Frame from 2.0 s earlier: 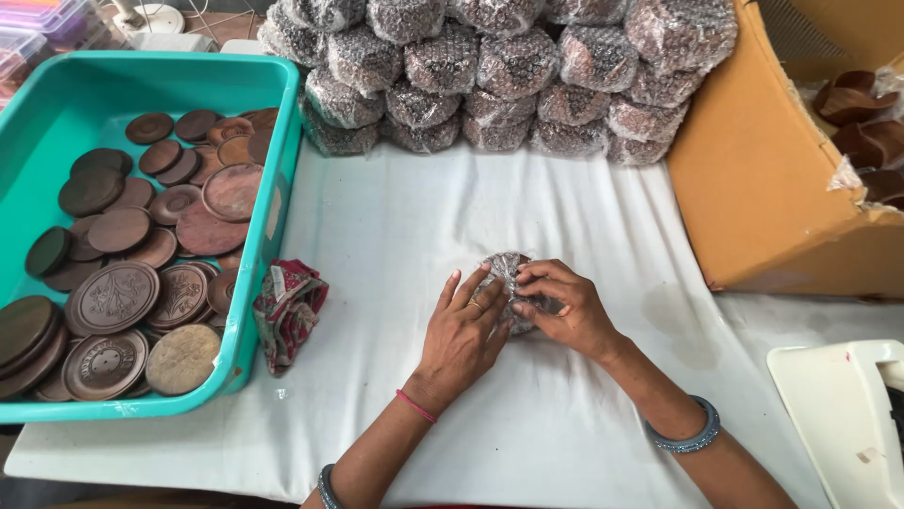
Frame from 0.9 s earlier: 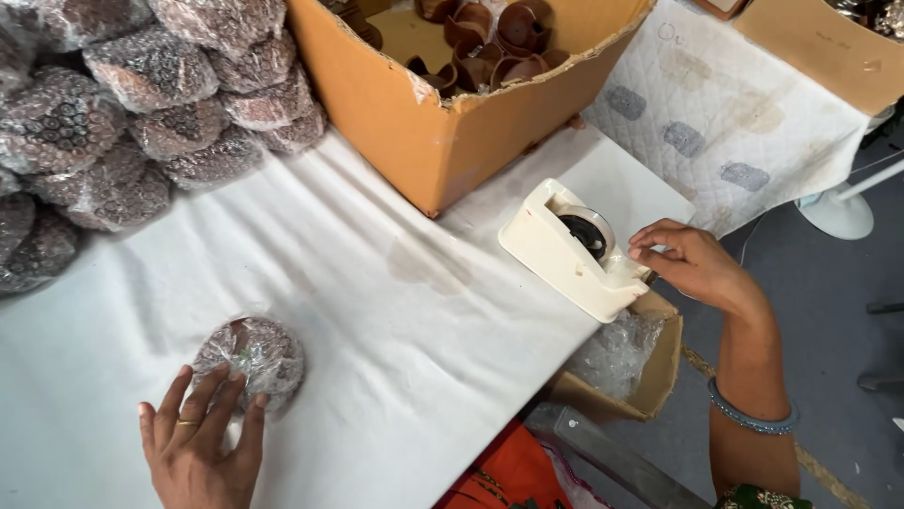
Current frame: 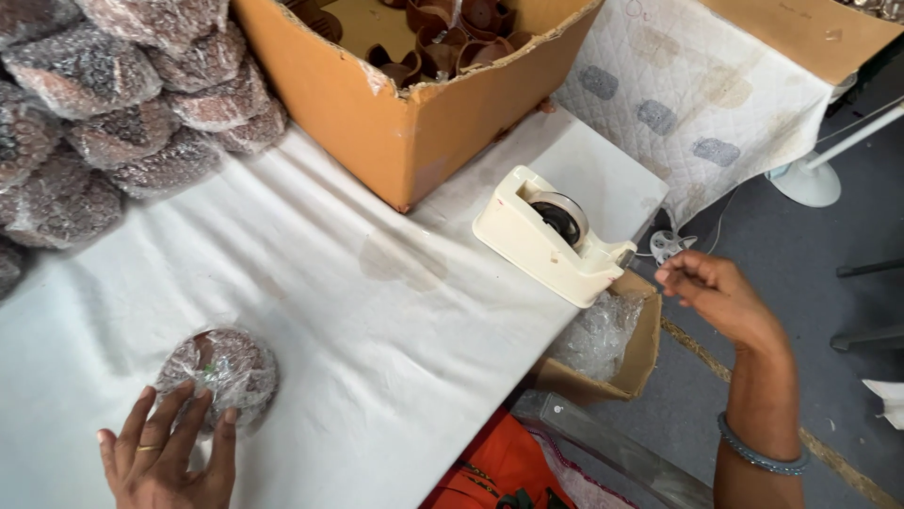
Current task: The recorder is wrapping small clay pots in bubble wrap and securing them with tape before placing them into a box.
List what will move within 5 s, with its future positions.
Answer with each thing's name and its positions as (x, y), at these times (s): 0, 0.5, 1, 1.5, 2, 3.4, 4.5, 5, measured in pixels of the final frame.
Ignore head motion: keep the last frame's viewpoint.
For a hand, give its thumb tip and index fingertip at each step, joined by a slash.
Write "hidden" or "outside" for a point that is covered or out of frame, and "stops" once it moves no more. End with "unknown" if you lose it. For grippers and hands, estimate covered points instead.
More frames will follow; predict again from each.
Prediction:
bubble-wrapped round pot: (219, 376) (196, 371) (147, 398) (136, 401) (142, 401) (164, 389) (220, 366) (219, 369)
left hand: (227, 419)/(207, 401) (228, 394)/(205, 377) (196, 401)/(177, 380) (206, 397)/(183, 374) (210, 392)/(192, 378) (217, 395)/(193, 384) (234, 403)/(206, 397) (235, 408)/(210, 404)
right hand: (663, 277)/(659, 277) (503, 336)/(502, 332) (273, 405)/(284, 381) (203, 387)/(217, 356) (204, 376)/(199, 354) (179, 336)/(129, 301) (637, 232)/(630, 224) (619, 245)/(615, 243)

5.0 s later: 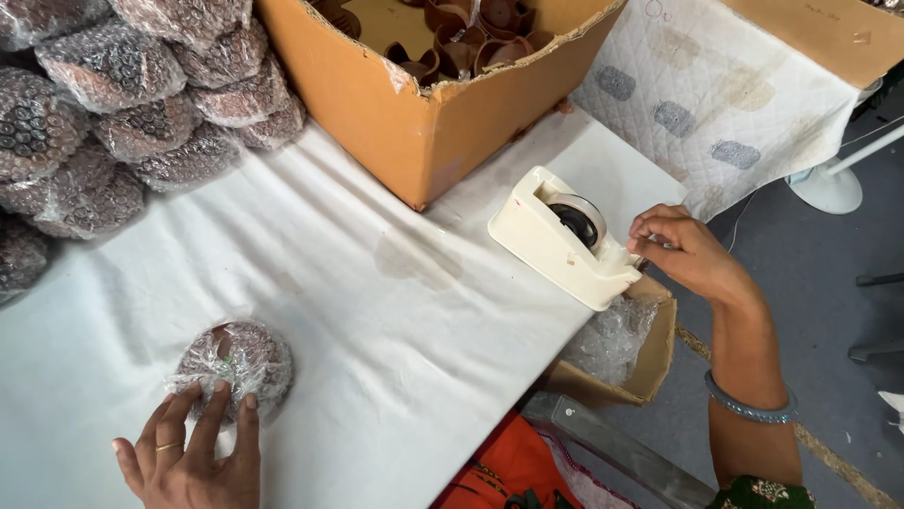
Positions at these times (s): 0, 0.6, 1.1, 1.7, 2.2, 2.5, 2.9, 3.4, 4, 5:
bubble-wrapped round pot: (234, 368) (237, 363) (171, 390) (154, 408) (170, 388) (174, 385) (187, 373) (192, 372) (202, 372) (191, 384)
left hand: (249, 406)/(225, 402) (248, 405)/(223, 399) (220, 397)/(195, 385) (218, 397)/(197, 386) (226, 388)/(203, 376) (228, 388)/(204, 377) (227, 387)/(206, 376) (164, 398)/(116, 387) (132, 419)/(161, 382) (224, 391)/(182, 352)
right hand: (633, 247)/(629, 246) (665, 279)/(661, 287) (581, 296)/(587, 294) (130, 374)/(162, 369) (190, 354)/(208, 354) (190, 358)/(207, 327) (230, 346)/(246, 281) (295, 288)/(292, 273) (254, 376)/(222, 332) (212, 364)/(195, 332)

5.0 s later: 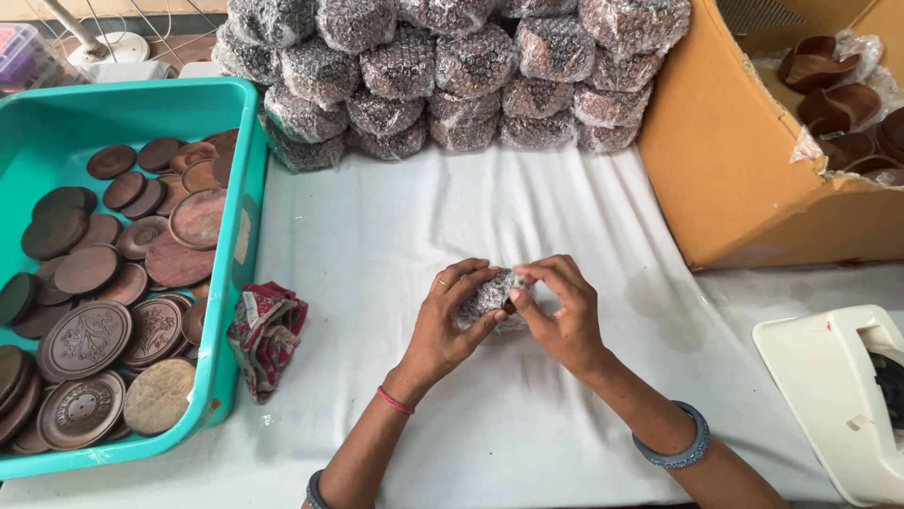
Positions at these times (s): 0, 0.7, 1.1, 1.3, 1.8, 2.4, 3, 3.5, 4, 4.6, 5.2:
left hand: (507, 317)/(500, 272) (497, 300)/(495, 264) (489, 299)/(498, 279) (490, 300)/(499, 280) (481, 301)/(490, 282) (474, 303)/(481, 289) (473, 306)/(480, 292) (469, 305)/(476, 292) (468, 307)/(475, 293) (484, 303)/(494, 284) (489, 300)/(498, 276)
right hand: (510, 294)/(516, 265) (516, 296)/(516, 288) (515, 299)/(510, 277) (507, 302)/(503, 287) (580, 328)/(578, 316) outside outside outside outside (686, 408)/(695, 404) (509, 265)/(512, 273)

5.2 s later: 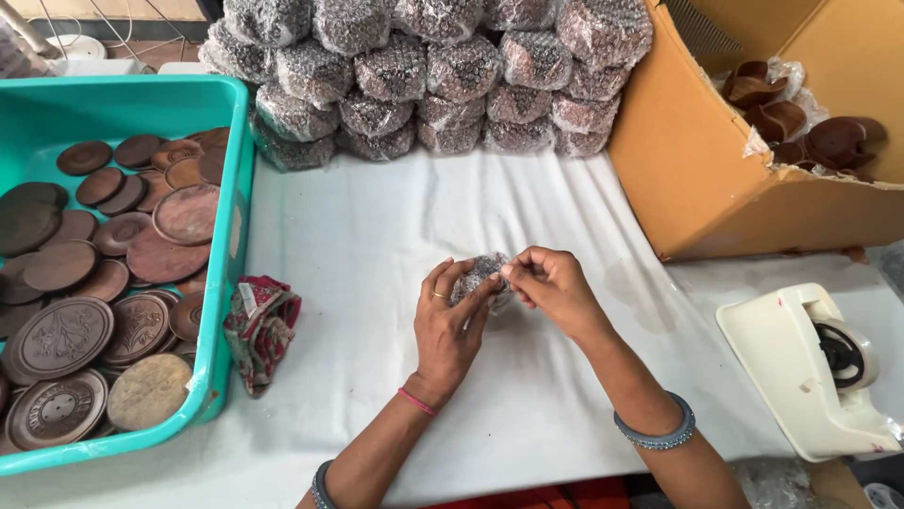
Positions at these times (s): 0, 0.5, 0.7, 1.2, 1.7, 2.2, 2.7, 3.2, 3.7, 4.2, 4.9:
bubble-wrapped round pot: (483, 284) (482, 285) (481, 284) (479, 286) (482, 287) (484, 287) (482, 294) (503, 282) (499, 290) (500, 295) (496, 298)
left hand: (488, 301)/(498, 276) (492, 301)/(489, 266) (490, 299)/(491, 270) (483, 295)/(482, 270) (484, 297)/(482, 266) (484, 296)/(482, 269) (461, 286)/(456, 264) (468, 285)/(454, 248) (485, 294)/(452, 268) (483, 302)/(455, 264) (479, 300)/(464, 265)
right hand: (506, 266)/(508, 275) (508, 288)/(513, 303) (508, 288)/(510, 298) (504, 306)/(516, 308) (517, 286)/(509, 264) (518, 302)/(507, 274) (506, 314)/(508, 270) (507, 316)/(527, 268) (503, 337)/(508, 301) (537, 291)/(546, 258) (532, 297)/(515, 288)

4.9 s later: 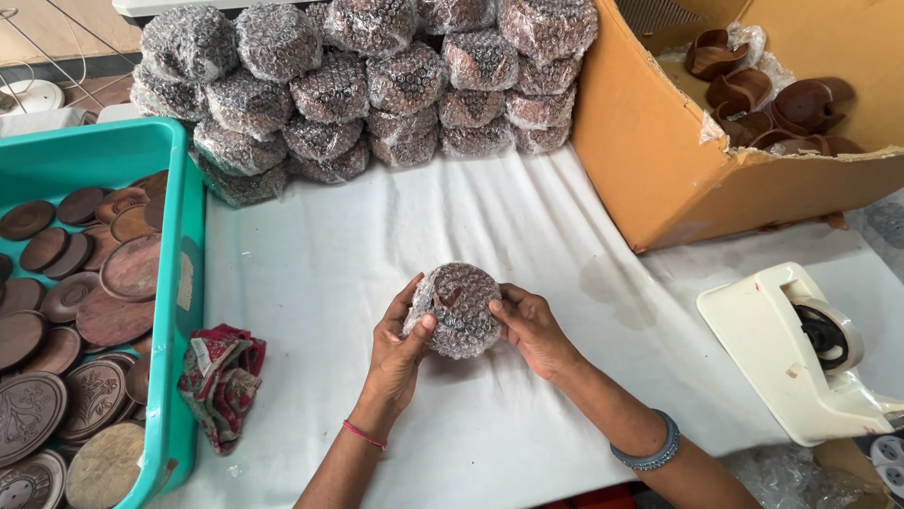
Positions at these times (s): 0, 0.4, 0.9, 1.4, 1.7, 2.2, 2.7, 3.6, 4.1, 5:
bubble-wrapped round pot: (456, 310) (453, 311) (459, 311) (460, 312) (459, 315) (465, 276) (454, 203) (461, 86) outside outside
left hand: (433, 318)/(421, 279) (425, 313)/(409, 275) (434, 322)/(423, 280) (434, 326)/(428, 280) (435, 325)/(422, 279) (382, 300)/(383, 283) (393, 311)/(398, 298) (403, 319)/(404, 312) (407, 324)/(408, 320) (408, 326)/(409, 320)
right hand: (493, 304)/(479, 295) (491, 302)/(477, 298) (497, 295)/(484, 292) (498, 301)/(488, 293) (499, 300)/(492, 294) (503, 263)/(502, 260) (496, 195)/(495, 192) (503, 84)/(507, 87) outside (543, 20)/outside

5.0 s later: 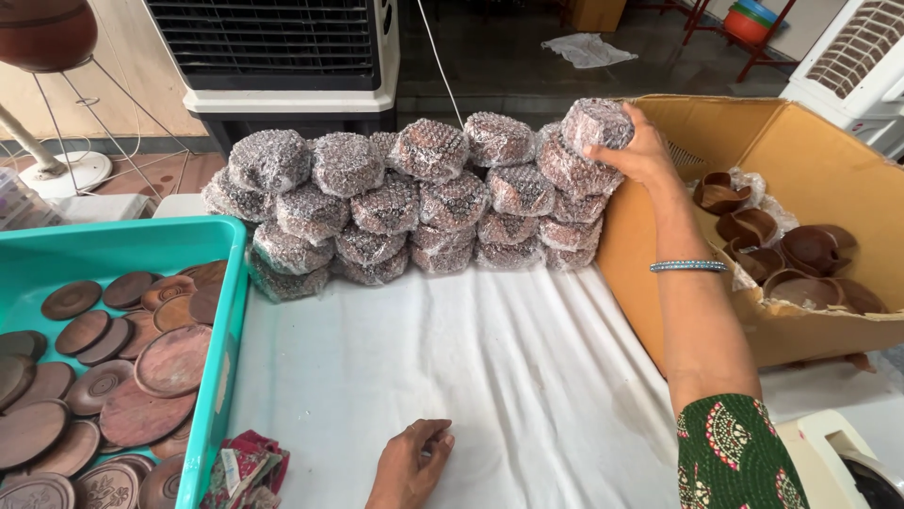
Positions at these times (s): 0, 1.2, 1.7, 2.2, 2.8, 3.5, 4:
small brown clay pot: hidden hidden hidden (733, 271) (766, 205) (542, 385) (521, 389)
right hand: (585, 156)/(627, 105) (714, 196)/(726, 179) (722, 249)/(729, 227) (726, 285)/(717, 271) (807, 181)/(794, 181) (566, 422)/(561, 404) (554, 416)/(548, 395)

